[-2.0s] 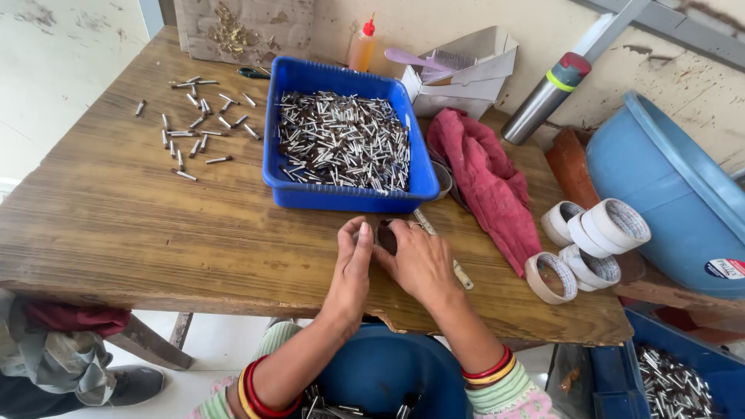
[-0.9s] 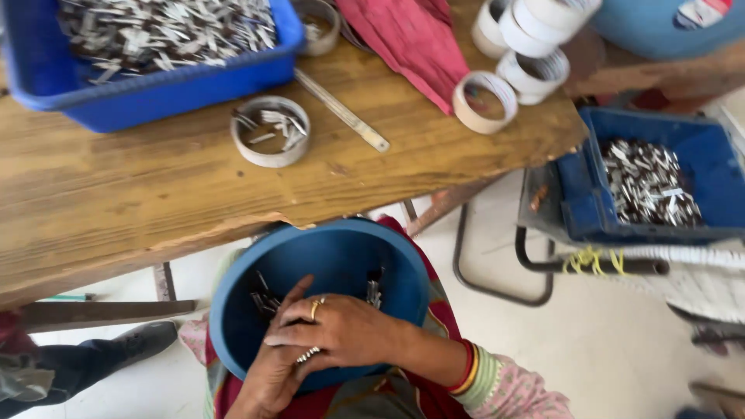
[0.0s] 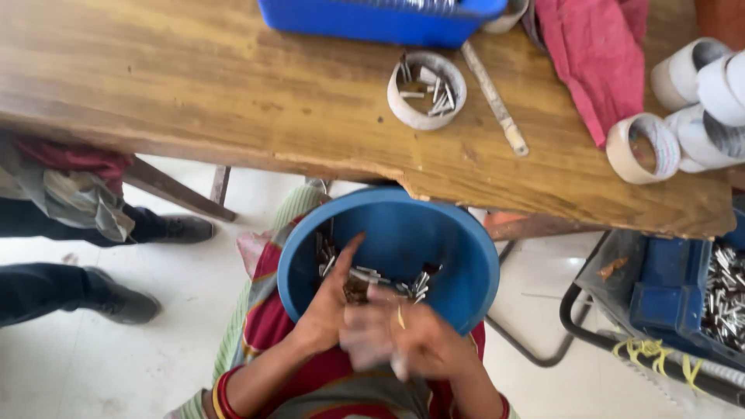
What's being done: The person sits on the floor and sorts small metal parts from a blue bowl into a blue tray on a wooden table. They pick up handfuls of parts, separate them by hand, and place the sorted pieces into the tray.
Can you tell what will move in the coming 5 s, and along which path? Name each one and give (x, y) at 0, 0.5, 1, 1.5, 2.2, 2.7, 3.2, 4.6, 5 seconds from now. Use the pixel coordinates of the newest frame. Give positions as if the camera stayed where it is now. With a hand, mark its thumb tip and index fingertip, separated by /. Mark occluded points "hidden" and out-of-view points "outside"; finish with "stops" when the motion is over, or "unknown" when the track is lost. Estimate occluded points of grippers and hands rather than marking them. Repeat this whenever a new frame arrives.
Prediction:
bunch of small metal brush tips: (356, 291) (369, 304) (364, 318) (363, 289) hidden hidden (352, 296) (355, 301) (358, 298)
left hand: (381, 316)/(367, 236) (386, 312)/(372, 249) (376, 305)/(373, 259) (388, 303)/(379, 244) unknown
right hand: (430, 370)/(383, 376) (379, 272)/(382, 266) (349, 341)/(342, 280) (396, 287)/(395, 286) (370, 285)/(364, 275) unknown

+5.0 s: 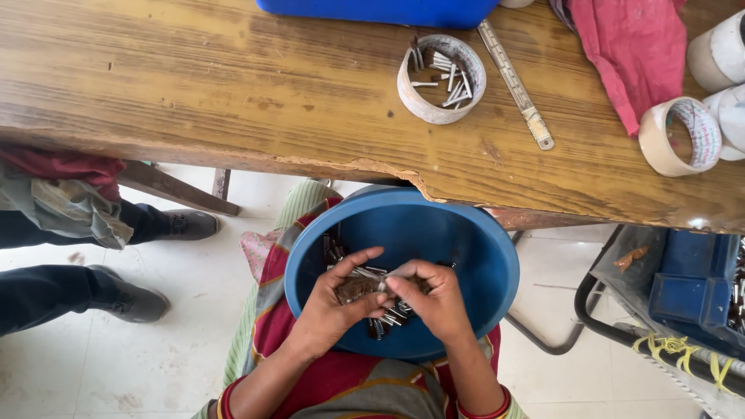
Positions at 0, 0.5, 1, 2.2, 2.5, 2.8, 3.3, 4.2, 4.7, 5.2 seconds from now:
dark-handled scissors: hidden hidden hidden hidden hidden hidden (400, 296) (416, 301) (403, 289) (403, 289)
left hand: (380, 299)/(381, 254) (380, 295)/(376, 252) (378, 293)/(377, 248) (380, 294)/(379, 245) (382, 299)/(385, 247) (381, 295)/(388, 259) (368, 284)/(378, 262) (376, 308)/(387, 252) (392, 303)/(393, 253) (393, 305)/(396, 251)
right hand: (391, 282)/(387, 284) (398, 269)/(394, 276) (386, 278)/(381, 275) (412, 267)/(407, 273) (416, 265)/(410, 268) (403, 276)/(404, 271) (417, 312)/(412, 284) (441, 333)/(425, 298) (412, 283)/(404, 279) (423, 272)/(414, 279)

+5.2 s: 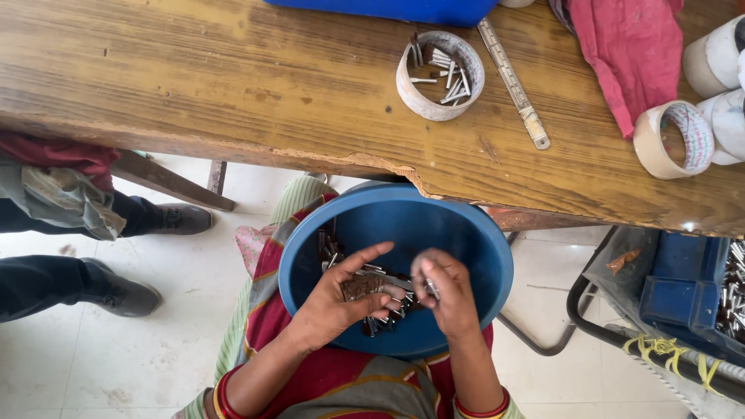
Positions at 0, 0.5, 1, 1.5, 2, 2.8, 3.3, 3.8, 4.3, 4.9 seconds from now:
bunch of small metal brush tips: (362, 286) (356, 282) (351, 282) (343, 283) (324, 303) (362, 298) (357, 290) stops
left hand: (386, 300)/(390, 247) (381, 291)/(385, 247) (376, 291)/(378, 243) (353, 265)/(361, 246) (336, 268)/(341, 251) (387, 304)/(382, 246) (384, 302)/(382, 249) (380, 301)/(379, 246) (382, 306)/(384, 250) (373, 292)/(376, 262)
right hand: (416, 268)/(407, 275) (387, 279)/(384, 276) (413, 254)/(408, 266) (355, 226)/(356, 224) (295, 319)/(266, 289) (398, 290)/(387, 283) (401, 276)/(395, 278) (400, 274)/(392, 272) (391, 279)/(382, 279) (413, 255)/(401, 269)

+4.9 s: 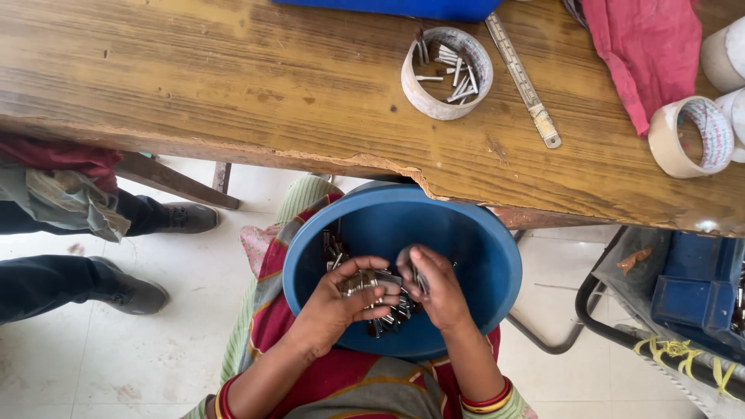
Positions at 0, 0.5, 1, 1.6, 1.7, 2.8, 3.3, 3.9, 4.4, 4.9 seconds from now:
left hand: (378, 288)/(382, 257) (380, 290)/(382, 247) (368, 281)/(377, 254) (361, 276)/(371, 245) (363, 276)/(373, 248) (383, 300)/(390, 244) (392, 301)/(396, 243) (394, 303)/(397, 246) (378, 279)/(380, 257) (389, 293)/(390, 246)
right hand: (420, 250)/(407, 265) (391, 276)/(390, 273) (439, 274)/(443, 295) (413, 322)/(412, 291) (422, 324)/(420, 290) (419, 310)/(408, 288) (428, 264)/(421, 274) (404, 277)/(399, 282) (430, 249)/(416, 260) (396, 282)/(393, 280)

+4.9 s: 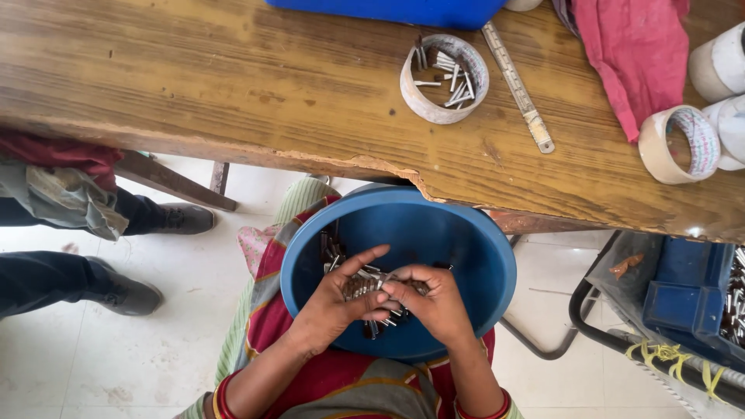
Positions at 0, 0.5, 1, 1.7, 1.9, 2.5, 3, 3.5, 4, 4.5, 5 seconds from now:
bunch of small metal brush tips: (362, 285) (354, 287) (350, 283) (352, 294) (353, 297) (367, 291) (365, 289) (359, 288) (347, 277) (348, 289) (340, 303)
dark-handled scissors: hidden hidden (394, 299) (412, 305) (408, 306) hidden hidden hidden hidden hidden hidden
left hand: (384, 297)/(385, 251) (374, 297)/(386, 265) (366, 286)/(377, 258) (367, 306)/(386, 256) (372, 315)/(392, 259) (381, 302)/(389, 248) (382, 301)/(386, 244) (381, 299)/(385, 244) (363, 283)/(362, 233) (351, 273)/(352, 256) (349, 283)/(358, 255)
right hand: (391, 286)/(389, 285) (434, 265)/(432, 279) (400, 314)/(398, 285) (440, 344)/(424, 293) (435, 342)/(416, 294) (406, 303)/(400, 281) (406, 272)/(398, 277) (393, 275)/(387, 275) (376, 259)/(375, 258) (349, 41)/(368, 28) (324, 321)/(301, 275)

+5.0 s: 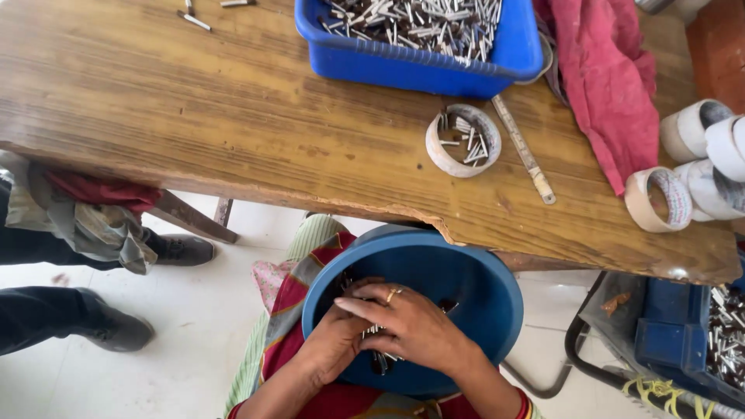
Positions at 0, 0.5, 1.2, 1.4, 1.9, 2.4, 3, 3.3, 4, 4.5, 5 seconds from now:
bunch of small metal brush tips: (370, 331) (387, 329) (388, 328) (387, 330) (372, 309) (390, 322) (393, 325) (373, 314) (388, 316) hidden hidden
white tape core ring: (462, 140) (462, 140) (462, 140) (462, 140) (462, 140) (462, 140) (462, 140) (462, 140) (462, 140) (462, 140) (510, 140)
left hand: (374, 312)/(380, 285) (406, 333)/(400, 280) (409, 340)/(403, 282) (410, 340)/(404, 282) (388, 313)/(382, 284) (406, 328)/(401, 281) (410, 335)/(406, 280) (386, 314)/(385, 291) (397, 317)/(403, 285) (405, 286)/(396, 308) (469, 53)/(474, 41)
right hand: (361, 347)/(343, 303) (416, 319)/(408, 311) (414, 316)/(408, 319) (416, 312)/(407, 312) (436, 290)/(427, 304) (436, 299)/(428, 306) (413, 311)/(405, 313) (439, 287)/(428, 302) (440, 284)/(427, 287) (454, 229)/(471, 194) (481, 158)/(551, 80)

